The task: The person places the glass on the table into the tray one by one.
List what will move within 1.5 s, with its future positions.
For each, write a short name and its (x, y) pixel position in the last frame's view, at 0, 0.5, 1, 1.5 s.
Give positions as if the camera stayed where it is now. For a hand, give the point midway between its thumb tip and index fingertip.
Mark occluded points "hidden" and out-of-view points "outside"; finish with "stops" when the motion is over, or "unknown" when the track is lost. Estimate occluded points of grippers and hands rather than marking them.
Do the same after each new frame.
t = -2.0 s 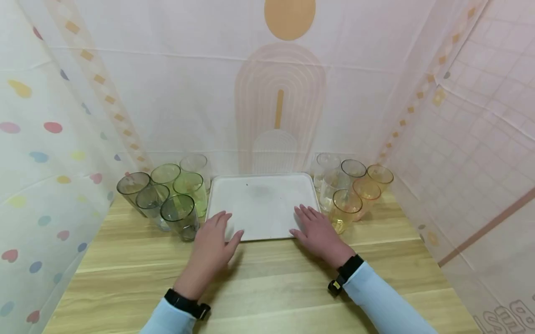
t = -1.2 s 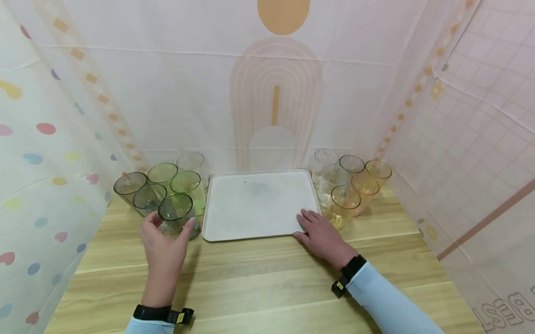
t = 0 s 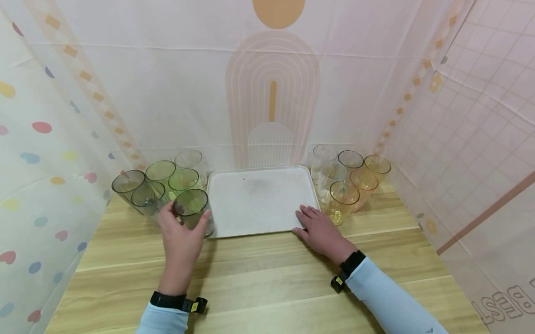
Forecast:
dark gray glass: (194, 212) (222, 191) (222, 172) (220, 162)
left hand: (181, 205) (207, 185) (207, 167) (205, 158)

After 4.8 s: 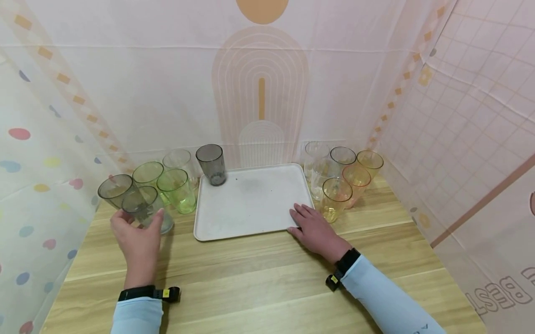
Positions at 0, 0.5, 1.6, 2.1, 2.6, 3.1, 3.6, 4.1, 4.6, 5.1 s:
blue glass: (147, 207) (174, 202) (211, 183) stops
dark gray glass: (119, 193) (119, 193) (119, 193) (119, 193) (119, 193) (119, 193) (119, 193) (121, 194) (121, 198) (146, 208)
left hand: (135, 207) (164, 202) (196, 181) (195, 183) (196, 186) (147, 197) (102, 189) (109, 187) (110, 191) (133, 201)

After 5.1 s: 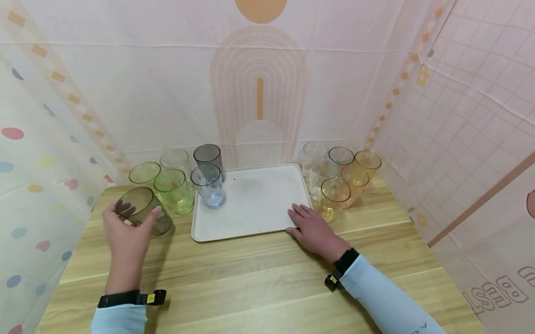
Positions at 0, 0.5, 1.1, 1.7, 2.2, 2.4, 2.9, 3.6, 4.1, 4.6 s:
dark gray glass: (143, 210) (184, 212) (203, 209) stops
yellow glass: (334, 199) (334, 199) (334, 199) (334, 199) (334, 199) (334, 199) (334, 199) (334, 199) (332, 198) (306, 192)
left hand: (130, 202) (170, 203) (191, 203) (193, 204) (194, 224) stops

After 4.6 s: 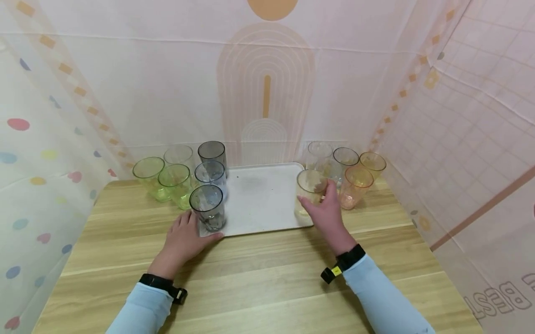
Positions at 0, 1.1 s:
yellow glass: (309, 192) (241, 155)
right hand: (296, 187) (229, 150)

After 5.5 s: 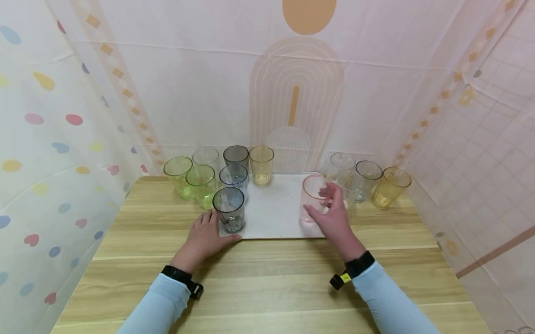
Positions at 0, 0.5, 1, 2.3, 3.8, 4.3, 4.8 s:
pink glass: (313, 198) (279, 184) (264, 181) stops
yellow glass: (390, 187) (390, 187) (390, 187) (390, 187) (392, 186) (393, 191) (367, 208)
right hand: (302, 194) (266, 179) (254, 173) (265, 185) (377, 183) (376, 189) (351, 206)

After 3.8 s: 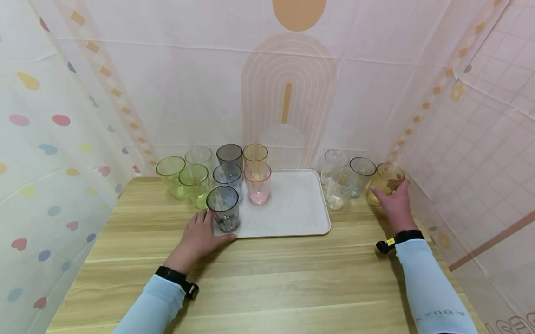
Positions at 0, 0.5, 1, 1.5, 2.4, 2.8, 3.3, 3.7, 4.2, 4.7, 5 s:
yellow glass: (385, 182) (386, 187) (361, 205) (308, 206) (261, 204) stops
right hand: (371, 179) (370, 185) (345, 202) (293, 204) (248, 202) (247, 205) (247, 205) (264, 205) (330, 194) (327, 189) (328, 187)

